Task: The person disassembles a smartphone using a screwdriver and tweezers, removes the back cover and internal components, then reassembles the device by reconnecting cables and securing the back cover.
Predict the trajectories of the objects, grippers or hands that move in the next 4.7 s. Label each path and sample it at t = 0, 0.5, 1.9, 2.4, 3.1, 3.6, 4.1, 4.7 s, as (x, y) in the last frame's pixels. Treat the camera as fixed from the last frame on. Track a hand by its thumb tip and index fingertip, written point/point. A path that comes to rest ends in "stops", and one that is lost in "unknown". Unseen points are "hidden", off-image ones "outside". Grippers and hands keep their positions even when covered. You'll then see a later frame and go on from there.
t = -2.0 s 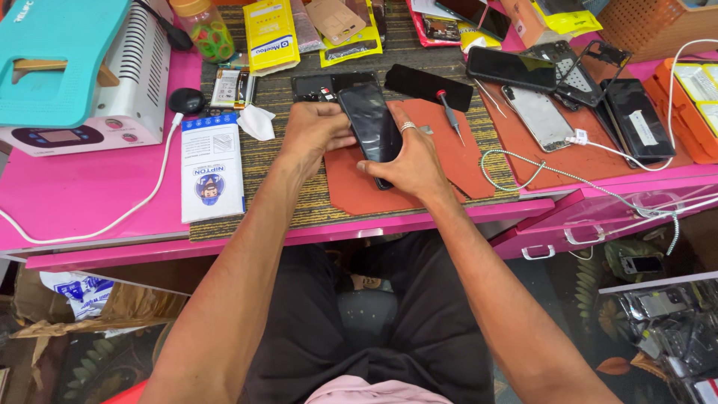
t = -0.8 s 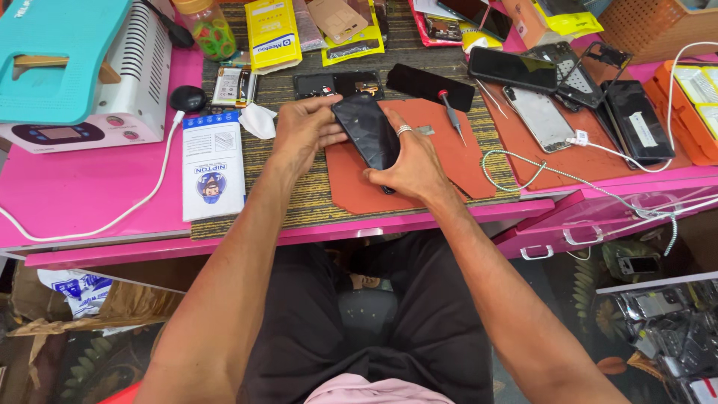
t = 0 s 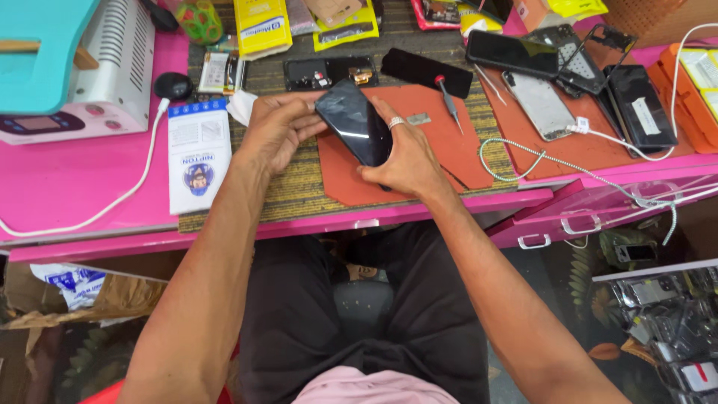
black smartphone with cracked screen: (357, 127) (355, 126) (356, 127) (355, 127) (373, 111) (358, 149) (357, 124) (354, 125)
red and grey precision screwdriver: (450, 103) (450, 103) (450, 103) (450, 103) (444, 96) (454, 81) (426, 87) (455, 116)
left hand: (309, 101)/(323, 94) (305, 107)/(321, 98) (315, 102)/(324, 106) (312, 103)/(322, 108) (364, 122)/(372, 99) (376, 178)/(375, 136) (378, 152)/(369, 113) (378, 151)/(368, 111)
right hand: (360, 172)/(377, 95) (361, 171)/(377, 95) (363, 170)/(377, 98) (364, 170)/(376, 97) (444, 90)/(456, 78) (456, 86)/(465, 50) (425, 93)/(432, 70) (452, 103)/(469, 49)

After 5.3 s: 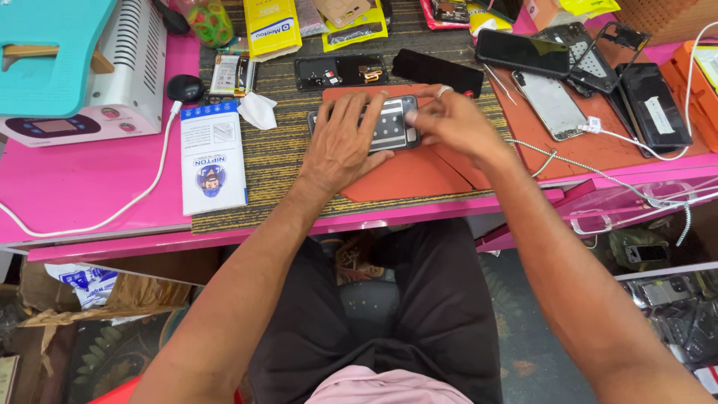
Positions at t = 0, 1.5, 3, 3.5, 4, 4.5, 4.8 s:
black smartphone with cracked screen: (366, 126) (370, 137) (370, 126) (371, 124) (369, 121) (376, 117) (390, 107)
left hand: (389, 160)/(380, 92) (386, 142)/(401, 128) (408, 105)/(394, 122) (406, 101)/(390, 120) (398, 88)/(382, 108) (396, 149)/(400, 82) (404, 110)/(369, 41)
right hand: (411, 115)/(414, 98) (405, 115)/(426, 102) (367, 146)/(364, 142) (360, 168)/(353, 159) (367, 173)/(360, 162) (407, 117)/(405, 97) (414, 120)/(425, 89)

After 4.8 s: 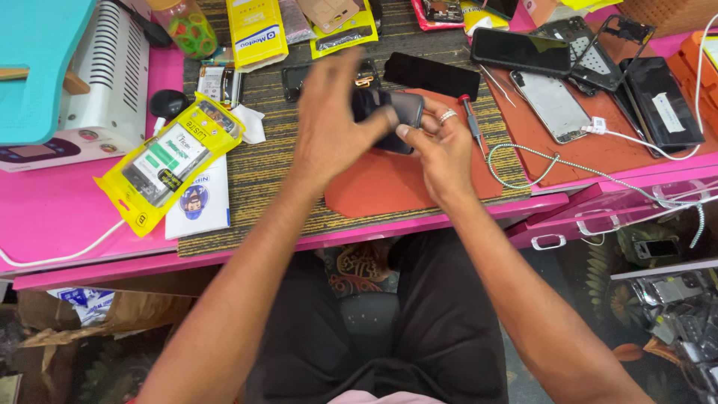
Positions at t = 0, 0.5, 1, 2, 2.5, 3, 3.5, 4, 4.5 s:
black smartphone with cracked screen: (376, 118) (354, 122) (353, 122) (363, 124) (375, 134) (370, 148) (364, 156) stops
left hand: (390, 120)/(351, 51) (360, 84)/(328, 85) (369, 96)/(335, 86) (378, 95)/(320, 76) (385, 110)/(347, 81) (396, 144)/(361, 83) (386, 167)/(381, 97) (378, 185)/(392, 93) (368, 191)/(393, 109)
right hand: (402, 130)/(412, 98) (395, 140)/(385, 120) (391, 156)/(381, 126) (390, 126)/(381, 116) (400, 97)/(393, 99) (414, 96)/(408, 99) (409, 117)/(396, 107) (403, 111)/(400, 113) (405, 122)/(395, 123)

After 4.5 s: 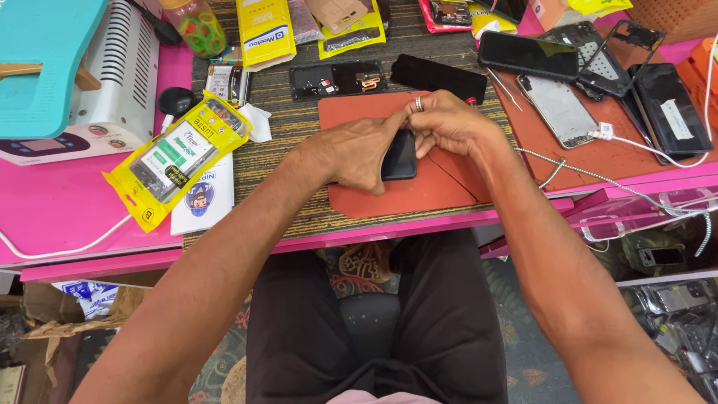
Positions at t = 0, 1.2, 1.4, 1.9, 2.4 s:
left hand: (373, 190)/(399, 108) (375, 176)/(380, 122) (379, 163)/(371, 112) (390, 142)/(361, 117) (390, 139)/(367, 126)

